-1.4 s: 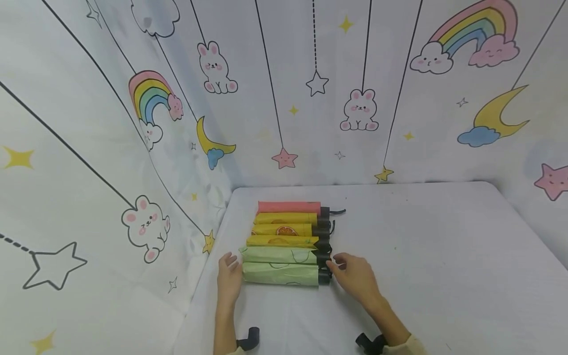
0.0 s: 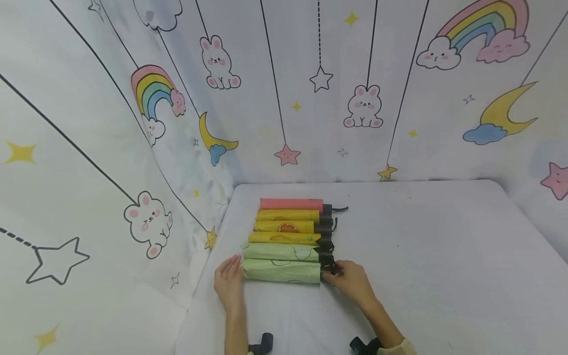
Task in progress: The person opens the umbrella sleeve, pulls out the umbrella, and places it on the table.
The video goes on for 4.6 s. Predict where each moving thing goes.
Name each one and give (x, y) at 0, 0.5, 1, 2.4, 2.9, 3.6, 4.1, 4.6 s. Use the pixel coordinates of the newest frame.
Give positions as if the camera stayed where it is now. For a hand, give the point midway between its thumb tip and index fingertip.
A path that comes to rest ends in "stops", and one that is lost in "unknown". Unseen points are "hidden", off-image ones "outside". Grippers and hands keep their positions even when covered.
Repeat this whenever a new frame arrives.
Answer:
green and black folded umbrella: (324, 273) (325, 272) (324, 271) (326, 269) (329, 268) (332, 269) (336, 268) (339, 268)
right hand: (329, 275) (330, 272) (326, 270) (335, 267) (341, 266) (350, 266) (359, 265) (367, 265)

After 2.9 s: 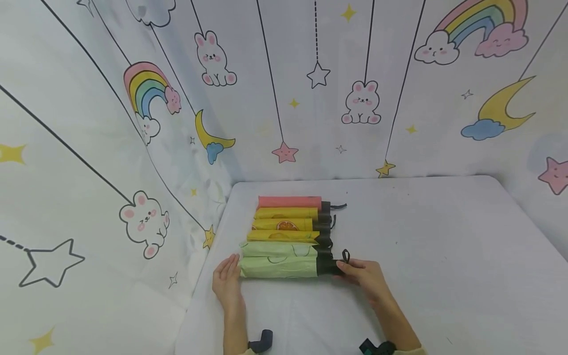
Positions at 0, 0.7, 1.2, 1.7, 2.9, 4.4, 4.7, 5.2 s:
green and black folded umbrella: (328, 266) (331, 267) (335, 266) (338, 266) (341, 266) (352, 266) (357, 266) (365, 267)
right hand: (340, 264) (349, 263) (357, 263) (366, 262) (381, 264) (402, 265) (408, 267) (417, 268)

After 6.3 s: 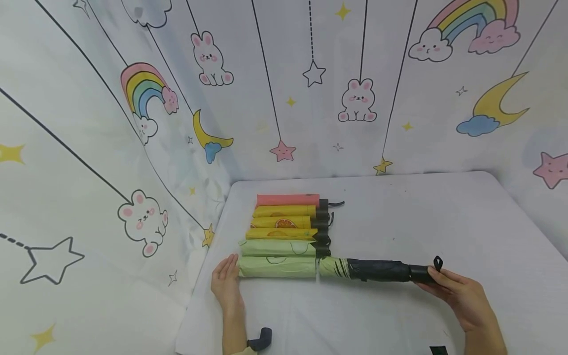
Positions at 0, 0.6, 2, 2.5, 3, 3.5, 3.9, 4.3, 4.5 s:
green and black folded umbrella: (377, 270) (377, 278) (377, 282) stops
left hand: (232, 263) (231, 263) (233, 263) (231, 262) (227, 252) (231, 243) (232, 240) stops
right hand: (432, 271) (427, 276) (431, 275) (425, 256) (399, 241) (371, 232) (350, 234) (335, 241) (331, 244)

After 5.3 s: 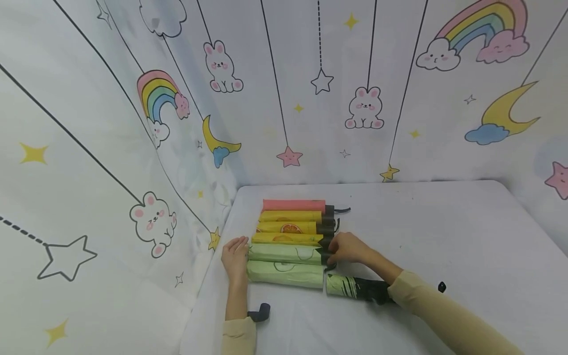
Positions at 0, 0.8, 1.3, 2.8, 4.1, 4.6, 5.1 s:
green and black folded umbrella: (325, 257) (325, 254) (323, 252) (325, 249) (329, 247) (332, 247) (334, 246)
right hand: (331, 259) (329, 256) (327, 253) (333, 247) (347, 244) (351, 244) (357, 243)

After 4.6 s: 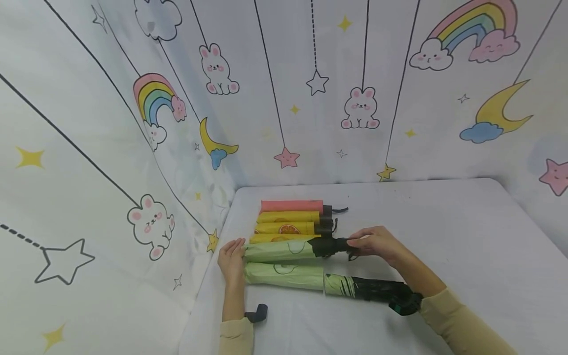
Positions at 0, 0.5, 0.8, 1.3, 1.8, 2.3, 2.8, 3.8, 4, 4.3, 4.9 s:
green and black folded umbrella: (329, 247) (331, 246) (332, 246) (334, 247) (336, 247) (337, 247) (337, 247) (343, 248) (344, 249) (349, 250) (358, 251)
right hand: (349, 243) (354, 242) (358, 242) (364, 243) (370, 243) (373, 244) (376, 243) (391, 244) (394, 244) (400, 247) (410, 249)

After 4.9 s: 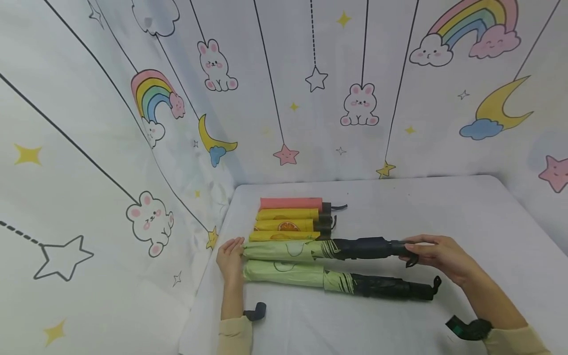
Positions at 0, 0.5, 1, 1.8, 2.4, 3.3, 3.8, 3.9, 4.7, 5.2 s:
green and black folded umbrella: (357, 248) (365, 252) (371, 255) (373, 262) (375, 266) stops
right hand: (409, 246) (417, 249) (424, 254) (425, 261) (426, 266) (417, 249) (401, 240) (397, 237) (364, 226) (349, 227)

